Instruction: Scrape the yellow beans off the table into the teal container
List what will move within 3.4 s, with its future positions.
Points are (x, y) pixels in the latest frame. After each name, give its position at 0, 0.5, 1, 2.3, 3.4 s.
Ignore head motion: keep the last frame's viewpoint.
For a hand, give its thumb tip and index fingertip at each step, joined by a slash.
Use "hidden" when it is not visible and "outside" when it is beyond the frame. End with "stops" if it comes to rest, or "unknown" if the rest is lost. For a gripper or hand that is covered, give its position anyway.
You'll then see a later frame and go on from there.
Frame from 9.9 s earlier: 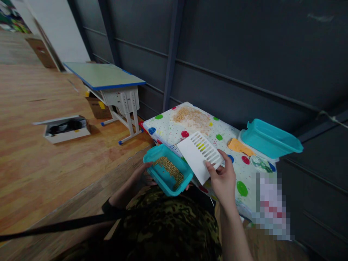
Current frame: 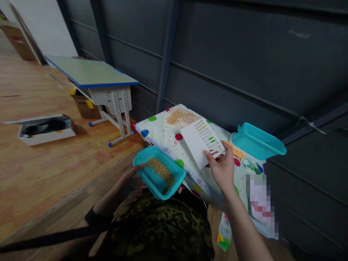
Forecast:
white slotted plastic scraper: (202, 142) (194, 130) (190, 133) (179, 144) (193, 137)
right hand: (203, 152)/(213, 143) (198, 137)/(202, 127) (195, 139)/(199, 129) (185, 149)/(191, 139) (201, 139)/(207, 133)

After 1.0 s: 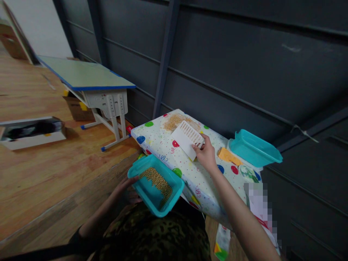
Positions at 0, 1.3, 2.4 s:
white slotted plastic scraper: (188, 139) (177, 151) (191, 143)
right hand: (193, 145)/(197, 135) (183, 157)/(189, 146) (200, 146)/(205, 140)

